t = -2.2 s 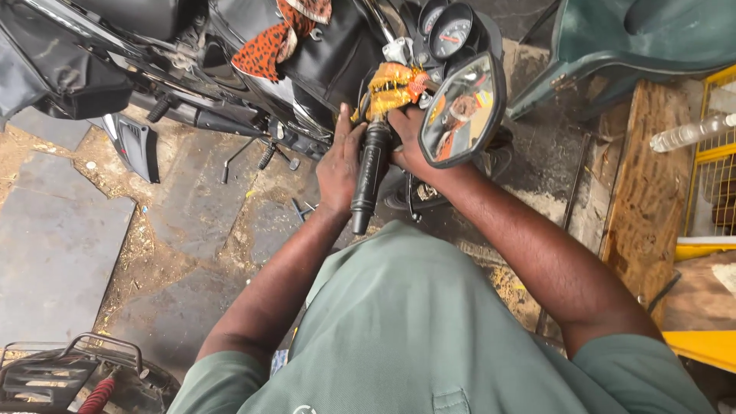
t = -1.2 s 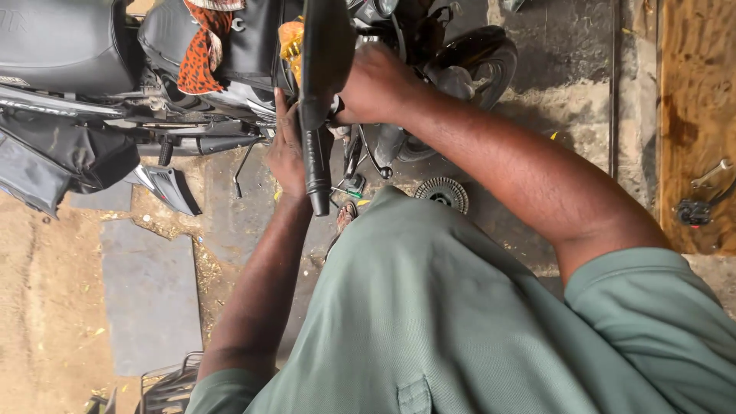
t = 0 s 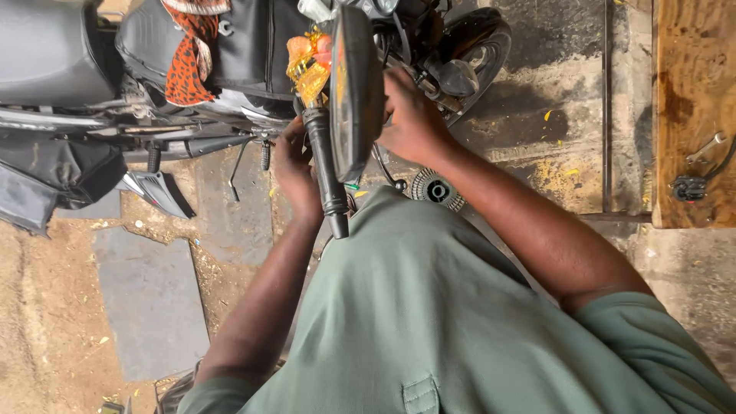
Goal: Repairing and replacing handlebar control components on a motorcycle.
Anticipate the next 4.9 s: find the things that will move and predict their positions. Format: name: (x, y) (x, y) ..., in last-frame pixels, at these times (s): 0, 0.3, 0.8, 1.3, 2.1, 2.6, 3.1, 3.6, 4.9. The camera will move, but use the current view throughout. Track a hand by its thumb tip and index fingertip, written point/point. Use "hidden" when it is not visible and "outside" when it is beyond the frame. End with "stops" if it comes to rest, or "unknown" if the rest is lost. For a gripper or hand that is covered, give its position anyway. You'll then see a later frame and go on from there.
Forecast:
black switch housing with red button: (333, 121) (330, 118) (325, 113) (331, 111) (323, 98) (320, 91) stops
left hand: (325, 143)/(300, 121) (310, 137)/(323, 141) (325, 127)/(322, 104) (326, 124)/(323, 97) (328, 119)/(331, 96) (318, 109)/(322, 78) (315, 109)/(318, 79) (316, 109)/(323, 89) (312, 113)/(325, 85)
right hand: (359, 127)/(361, 74) (365, 101)/(363, 74) (371, 110)/(383, 72) (375, 127)/(356, 88) (356, 102)/(358, 89) (357, 101)/(348, 80) (344, 96)/(334, 69) (344, 104)/(338, 81) (336, 102)/(328, 79)

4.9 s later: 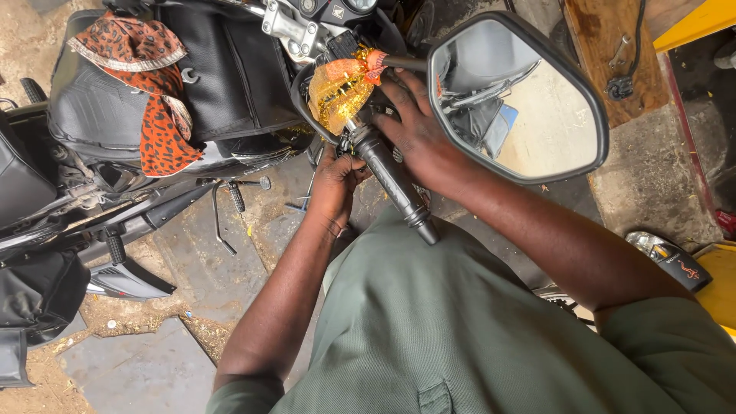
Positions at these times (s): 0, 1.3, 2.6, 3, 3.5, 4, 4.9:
black switch housing with red button: (357, 136) (363, 127) (374, 113) (376, 114) (370, 119) (384, 121) (394, 119)
black throttle grip: (393, 182) (393, 182) (416, 175) (420, 176) (410, 177) (427, 190) (439, 190)
left hand: (359, 160)/(350, 126) (370, 153)/(365, 131) (351, 139)/(357, 127) (353, 140)/(360, 132) (355, 144)/(362, 132) (356, 138)/(371, 126) (363, 118)/(381, 121)
right hand: (393, 140)/(378, 120) (412, 156)/(387, 100) (396, 200)/(410, 139) (402, 195)/(414, 145) (390, 186)/(384, 132) (403, 192)/(396, 135) (409, 130)/(402, 96)

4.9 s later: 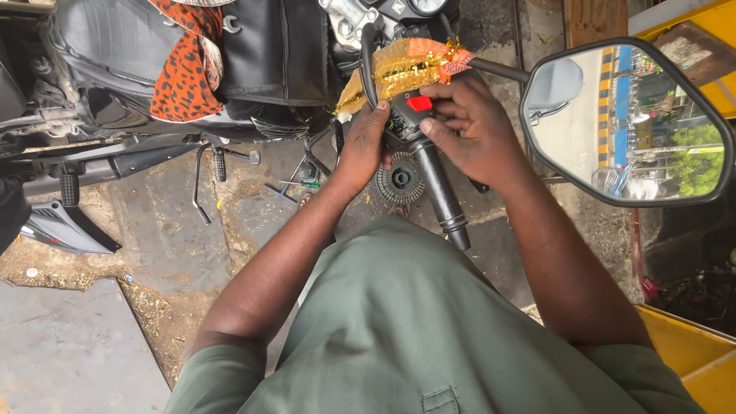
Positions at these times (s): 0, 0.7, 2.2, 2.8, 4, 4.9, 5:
black switch housing with red button: (412, 112) (415, 115) (426, 108) (420, 114) (424, 125) (414, 122) (413, 122)
black throttle grip: (438, 190) (436, 191) (489, 183) stops
left hand: (381, 102)/(394, 112) (376, 108)/(387, 107) (383, 80)/(382, 94) (398, 104)/(405, 109) (420, 121)/(405, 105) (424, 130)/(420, 119) (438, 143)/(424, 118)
right hand: (426, 124)/(429, 89) (412, 171)/(439, 151) (460, 111)/(459, 98) (483, 80)/(480, 75) (429, 95)/(429, 82) (447, 115)/(456, 128) (449, 116)/(456, 126)

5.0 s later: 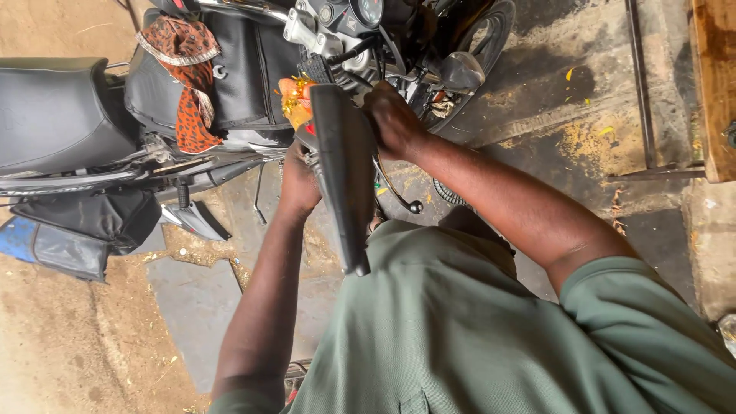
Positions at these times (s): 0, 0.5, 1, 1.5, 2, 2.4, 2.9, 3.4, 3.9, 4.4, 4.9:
black switch housing with red button: (308, 135) (332, 137) (335, 124) (346, 119) (340, 122) (315, 132) (314, 137) (337, 133) (359, 129) (365, 132) (334, 131)
black throttle grip: (309, 200) (309, 200) (309, 200) (309, 200) (309, 200) (309, 200) (309, 200) (309, 200) (309, 200) (325, 219) (320, 208)
left hand: (339, 151)/(326, 127) (350, 172)/(329, 134) (336, 168)/(316, 142) (298, 149)/(295, 114) (311, 111)/(331, 115) (302, 111)/(322, 109) (300, 113)/(319, 110) (301, 113)/(322, 113) (315, 114)/(328, 103) (307, 112)/(346, 108) (278, 100)/(328, 120)
right hand: (354, 122)/(368, 130) (381, 186)/(363, 158) (419, 146)/(426, 154) (363, 150)/(364, 156) (367, 124)/(352, 111) (364, 127)/(351, 128) (374, 128)/(358, 136) (359, 130)/(346, 127) (401, 155)/(392, 152) (338, 193)/(330, 189) (315, 191)/(329, 183)

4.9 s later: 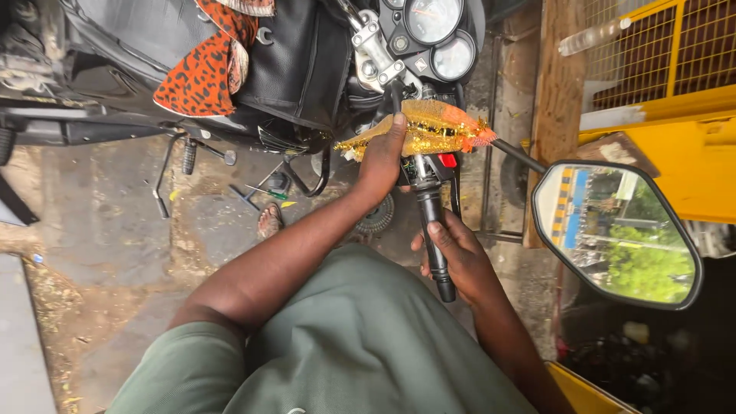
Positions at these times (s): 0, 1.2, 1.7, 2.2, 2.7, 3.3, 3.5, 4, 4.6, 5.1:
black switch housing with red button: (435, 167) (434, 154) (436, 153) (438, 154) (441, 147) (441, 163) (443, 164) (445, 159) (419, 138) (373, 131)
gold and orange tinsel ribbon: (425, 129) (425, 129) (425, 129) (409, 115) (473, 48) (428, 101) stops
left hand: (397, 115)/(416, 150) (393, 109)/(420, 133) (389, 108)/(419, 146) (393, 111)/(420, 129) (397, 119)/(410, 114) (420, 139)/(415, 154) (421, 143)/(418, 150) (425, 142)/(418, 145) (390, 117)/(414, 123) (367, 122)/(389, 136)
right hand: (433, 224)/(418, 213) (458, 111)/(466, 106) (421, 230)/(408, 186) (458, 140)/(426, 69) (509, 42)/(507, 34) (623, 56)/(632, 67) (470, 192)/(484, 178) (452, 187)/(440, 183) (449, 189)/(428, 161) (414, 166)/(397, 156)

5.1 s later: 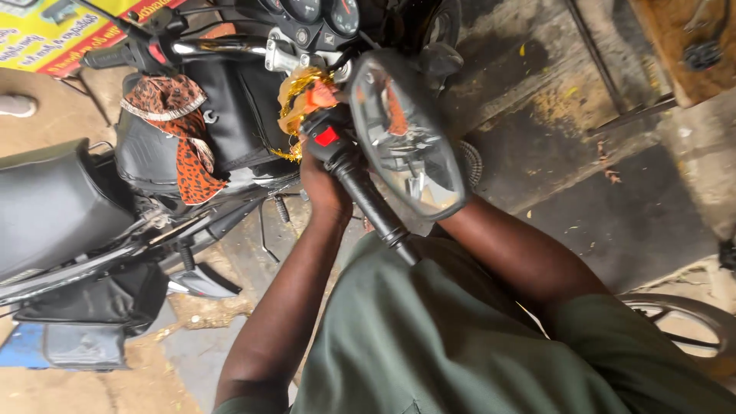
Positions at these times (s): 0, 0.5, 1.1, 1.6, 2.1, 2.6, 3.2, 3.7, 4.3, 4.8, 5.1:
black switch housing with red button: (325, 138) (321, 145) (341, 162) hidden hidden hidden hidden (332, 146) (365, 131) (371, 130) (377, 126)
black throttle grip: (373, 207) (373, 207) (373, 207) (373, 207) (373, 207) (373, 207) (373, 207) (373, 207) (391, 212) (373, 212) (386, 206)
left hand: (303, 140)/(333, 136) (317, 150)/(333, 138) (323, 160)/(339, 150) (306, 205)/(323, 192) (303, 208)/(322, 196) (304, 200)/(324, 188) (312, 160)/(339, 147) (283, 150)/(327, 124) (308, 140)/(367, 137) (312, 129)/(370, 138) (318, 125)/(372, 128)
right hand: (394, 136)/(375, 137) (383, 134)/(368, 146) (380, 135)/(354, 154) (371, 156)/(361, 162) (395, 134)/(386, 133) (389, 130)/(369, 165) (371, 136)/(364, 175) (387, 191)/(393, 205) (403, 203)/(396, 187) (392, 216)/(390, 179) (408, 190)/(406, 181)

